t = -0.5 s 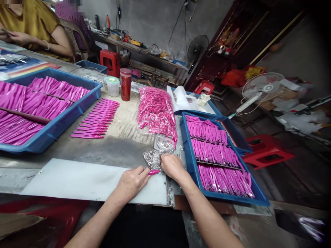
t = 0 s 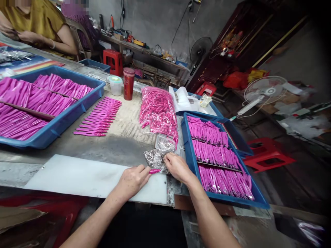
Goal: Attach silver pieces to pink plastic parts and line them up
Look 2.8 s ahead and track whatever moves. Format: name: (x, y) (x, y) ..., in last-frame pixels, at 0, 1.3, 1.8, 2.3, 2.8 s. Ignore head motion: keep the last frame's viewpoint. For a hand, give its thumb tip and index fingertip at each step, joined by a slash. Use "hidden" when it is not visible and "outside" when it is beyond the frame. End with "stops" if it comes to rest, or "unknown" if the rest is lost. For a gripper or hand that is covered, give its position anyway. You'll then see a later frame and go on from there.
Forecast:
small silver piece: (163, 158) hidden (154, 170) (153, 171) hidden
right hand: (166, 158)/(165, 163) (165, 179)/(163, 184) (156, 169)/(154, 173) (156, 170)/(154, 174) (155, 172)/(153, 175)

